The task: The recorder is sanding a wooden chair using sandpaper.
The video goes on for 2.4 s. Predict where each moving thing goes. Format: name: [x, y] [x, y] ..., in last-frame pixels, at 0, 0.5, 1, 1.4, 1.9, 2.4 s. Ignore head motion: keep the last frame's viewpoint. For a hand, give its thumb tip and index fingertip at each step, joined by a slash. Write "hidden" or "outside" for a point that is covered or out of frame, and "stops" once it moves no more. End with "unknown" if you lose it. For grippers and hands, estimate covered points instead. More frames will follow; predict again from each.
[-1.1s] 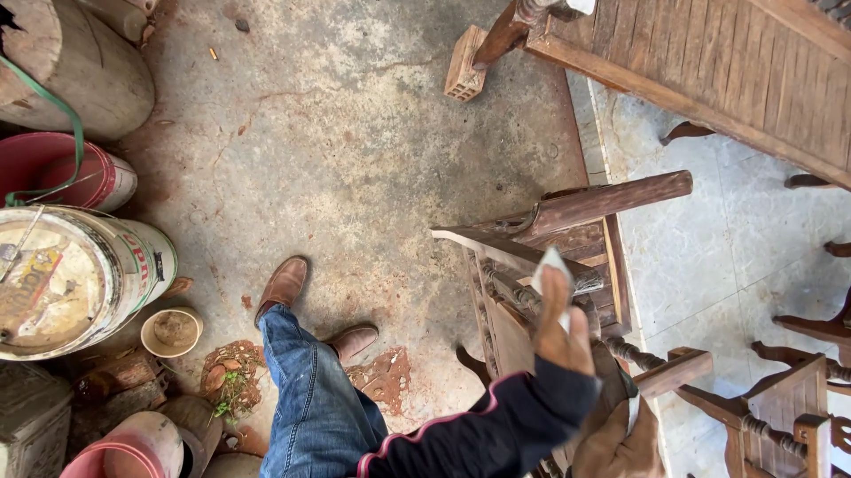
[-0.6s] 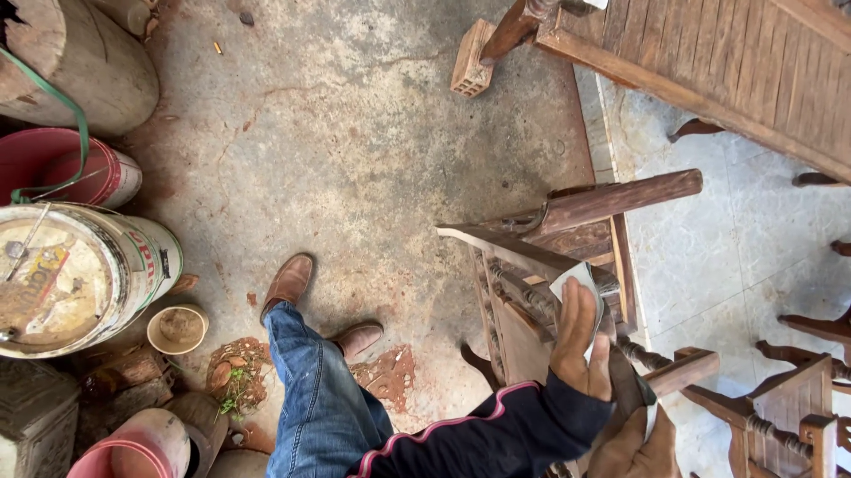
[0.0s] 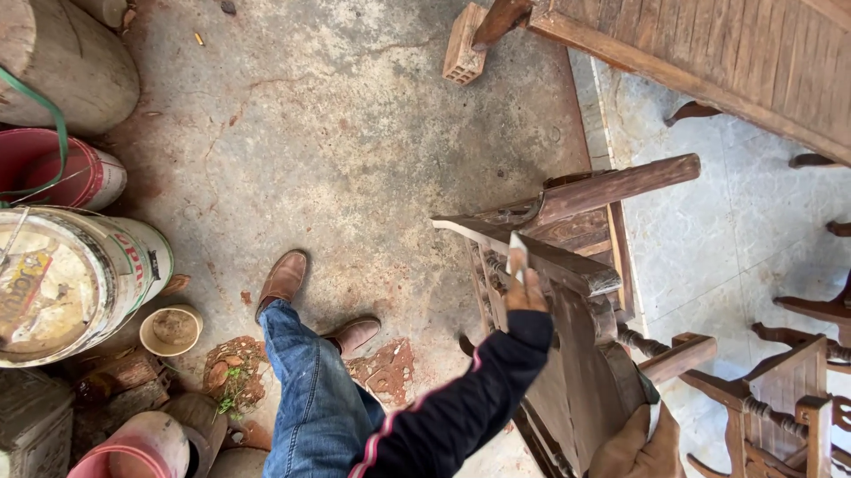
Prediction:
folded grey sandpaper: [517, 254] [502, 244] [509, 239] [524, 250] stops
folded grey sandpaper: [652, 402] [653, 409] [653, 414] [604, 333] [606, 334] [570, 304]
left hand: [541, 276]/[533, 254] [515, 260]/[514, 248] [524, 261]/[514, 240] [542, 294]/[535, 257] [539, 277]/[532, 248] [535, 275]/[531, 249]

